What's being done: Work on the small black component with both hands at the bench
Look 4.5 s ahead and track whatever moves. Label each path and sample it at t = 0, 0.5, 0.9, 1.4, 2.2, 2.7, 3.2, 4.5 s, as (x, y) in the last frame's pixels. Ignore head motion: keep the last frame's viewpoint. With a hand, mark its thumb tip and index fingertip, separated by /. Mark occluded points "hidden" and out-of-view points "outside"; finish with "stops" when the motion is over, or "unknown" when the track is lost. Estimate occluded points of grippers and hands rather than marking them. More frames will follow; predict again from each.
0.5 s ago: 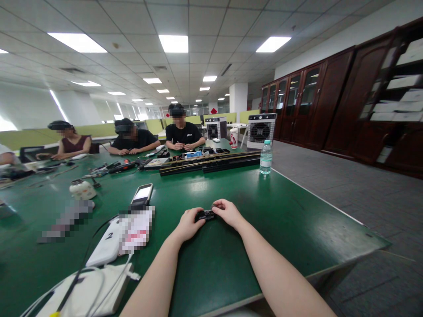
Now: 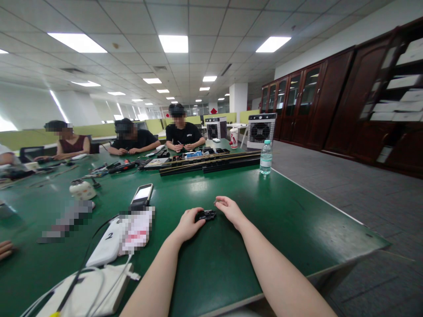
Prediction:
right hand: (216, 204)/(215, 199) (216, 202)/(216, 199) (216, 201)/(217, 199) (216, 201)/(217, 199) (213, 204)/(213, 200) (208, 219)/(205, 215) (208, 218)/(204, 215) (211, 220)/(206, 212)

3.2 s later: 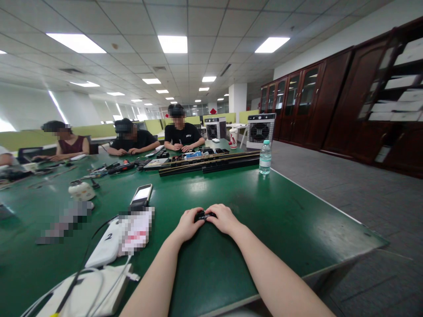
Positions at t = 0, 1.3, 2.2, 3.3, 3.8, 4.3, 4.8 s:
right hand: (207, 218)/(204, 215) (210, 221)/(205, 212) (211, 220)/(207, 212) (208, 221)/(205, 215) (209, 219)/(205, 214) (211, 211)/(209, 207) (214, 207)/(213, 203)

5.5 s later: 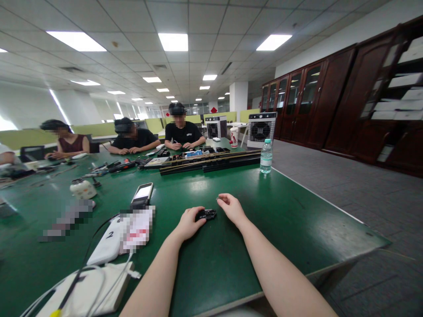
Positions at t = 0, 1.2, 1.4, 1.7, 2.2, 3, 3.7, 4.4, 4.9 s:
right hand: (218, 200)/(218, 197) (220, 197)/(220, 196) (220, 197)/(220, 196) (220, 197)/(220, 196) (218, 197)/(219, 195) (210, 208)/(207, 203) (209, 219)/(206, 215) (212, 218)/(208, 209) (212, 217)/(209, 208)

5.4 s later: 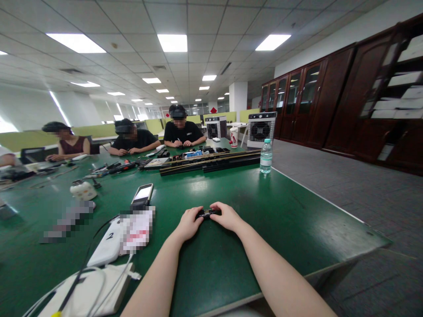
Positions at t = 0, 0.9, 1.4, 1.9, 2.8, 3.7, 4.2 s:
right hand: (211, 217)/(209, 208) (211, 216)/(209, 208) (209, 219)/(206, 213) (210, 218)/(207, 214) (215, 201)/(216, 198) (220, 199)/(220, 197) (220, 199)/(220, 197)

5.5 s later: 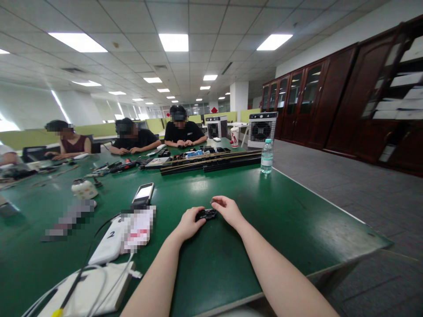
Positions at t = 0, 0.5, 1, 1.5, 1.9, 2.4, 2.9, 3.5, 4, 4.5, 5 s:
right hand: (211, 204)/(211, 200) (209, 218)/(206, 214) (210, 217)/(205, 214) (209, 218)/(206, 215) (212, 220)/(207, 211) (213, 219)/(208, 209) (213, 219)/(208, 209) (213, 219)/(209, 210) (210, 220)/(206, 213) (210, 220)/(206, 216) (211, 214)/(208, 209)

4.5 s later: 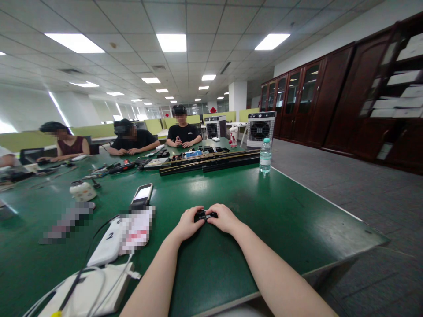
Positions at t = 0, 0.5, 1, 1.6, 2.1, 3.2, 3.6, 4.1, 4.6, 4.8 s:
right hand: (208, 220)/(205, 216) (209, 214)/(206, 209) (212, 207)/(211, 203) (215, 202)/(217, 200) (217, 201)/(218, 199) (218, 200)/(219, 198) (218, 199)/(218, 198) (216, 197)/(216, 195) (210, 206)/(209, 201) (209, 211)/(206, 206)

